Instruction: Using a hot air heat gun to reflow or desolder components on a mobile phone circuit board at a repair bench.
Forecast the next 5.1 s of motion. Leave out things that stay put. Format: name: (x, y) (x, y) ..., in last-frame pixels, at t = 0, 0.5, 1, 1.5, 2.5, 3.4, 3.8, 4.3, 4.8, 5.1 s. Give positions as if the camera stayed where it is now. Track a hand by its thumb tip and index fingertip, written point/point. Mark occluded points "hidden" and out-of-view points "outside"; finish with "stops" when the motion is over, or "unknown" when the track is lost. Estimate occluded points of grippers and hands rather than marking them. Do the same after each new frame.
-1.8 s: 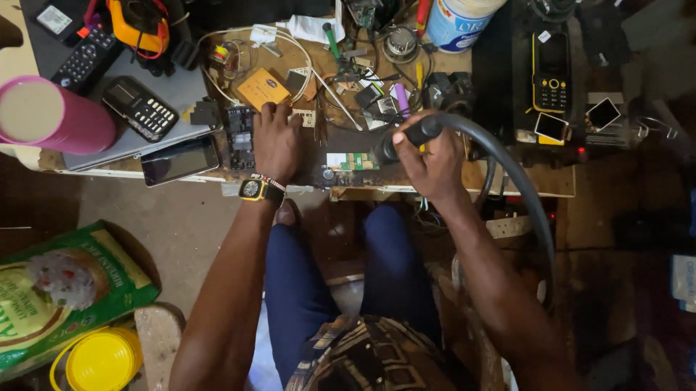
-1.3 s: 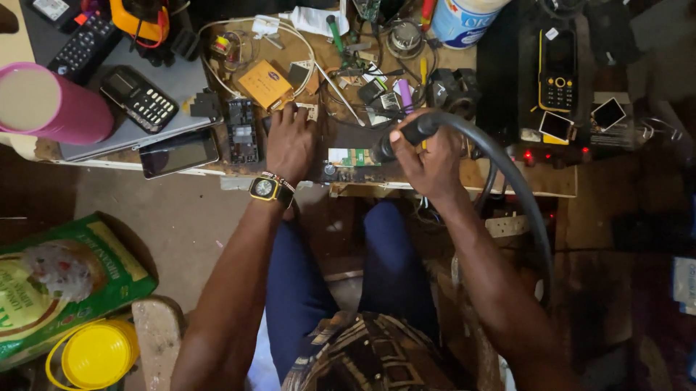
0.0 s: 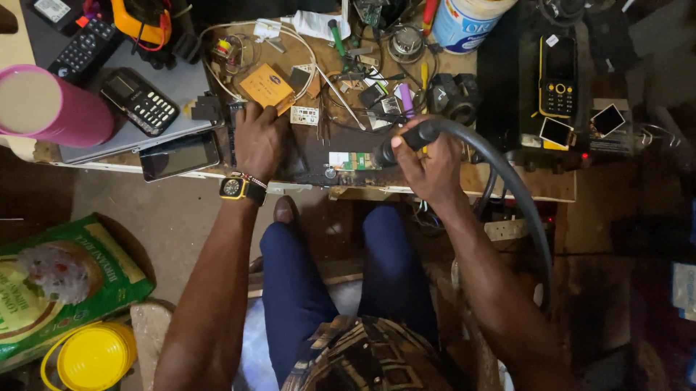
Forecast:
left hand: (287, 125)/(282, 128) (298, 125)/(289, 127) (286, 126)/(278, 124) (286, 136)/(281, 137) (291, 163)/(285, 152) (280, 179)/(268, 166) (267, 177)/(264, 172) (318, 153)/(316, 144) (324, 140)/(326, 133) (317, 142)/(319, 144)

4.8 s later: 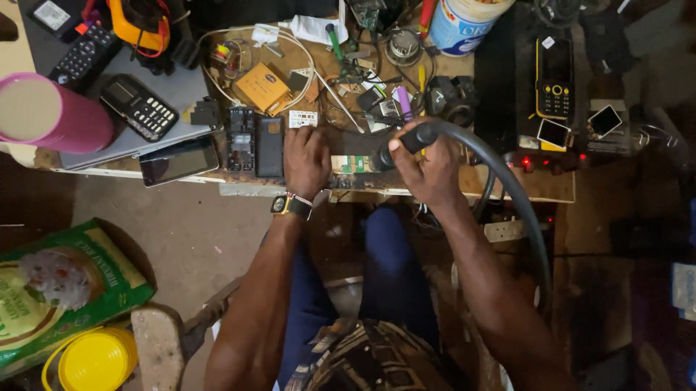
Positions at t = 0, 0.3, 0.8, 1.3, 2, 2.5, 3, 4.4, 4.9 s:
black hot air gun with hose: (414, 139) (414, 135) (408, 130) (411, 131) (409, 130) (410, 129) (407, 133) (402, 132) (400, 132)
left hand: (323, 144)/(324, 137) (316, 147)/(318, 148) (325, 149)/(320, 147) (325, 149)/(322, 152) stops
right hand: (395, 139)/(404, 131) (397, 135)/(404, 125) (387, 133)/(395, 127) (392, 130)/(400, 123) (390, 130)/(397, 122) (387, 131)/(394, 124) (388, 132)/(392, 128) (385, 130)/(393, 123) (381, 131)/(389, 123)

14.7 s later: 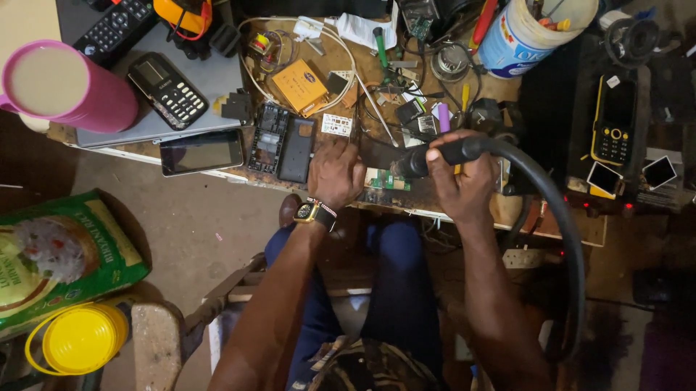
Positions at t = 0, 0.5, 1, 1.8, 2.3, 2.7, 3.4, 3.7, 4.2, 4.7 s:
black hot air gun with hose: (452, 152) (457, 154) (458, 155) (468, 155) (466, 155) (468, 153) (475, 155) (475, 157) (480, 159) (482, 160)
right hand: (431, 148)/(444, 137) (436, 151)/(448, 142) (437, 151)/(447, 142) (447, 149)/(457, 139) (445, 148)/(456, 139) (450, 148)/(460, 138) (454, 153)/(466, 142) (456, 151)/(465, 141) (459, 154)/(471, 145) (461, 154)/(471, 145)

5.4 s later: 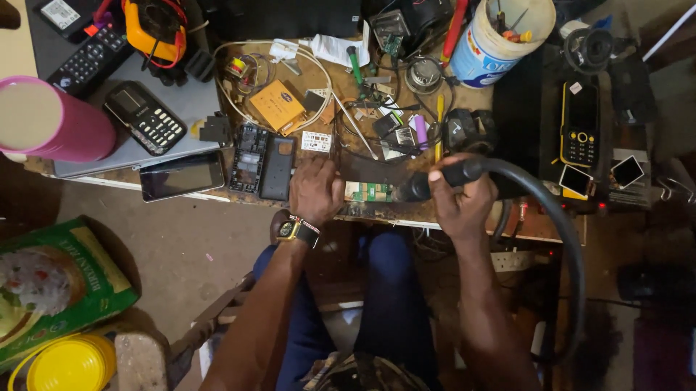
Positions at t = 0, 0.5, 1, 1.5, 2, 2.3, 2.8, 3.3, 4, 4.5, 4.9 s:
black hot air gun with hose: (455, 174) (455, 173) (451, 173) (449, 172) (451, 173) (450, 172) (447, 171) (445, 171) (442, 171) stops
right hand: (434, 168)/(445, 159) (438, 167)/(448, 158) (430, 169)/(441, 160) (431, 167)/(440, 158) (431, 167)/(441, 158) (431, 167)/(440, 158) (427, 169)/(436, 160) (426, 167)/(435, 157) (423, 166)/(432, 155) (420, 166)/(430, 156) (418, 167)/(426, 157)

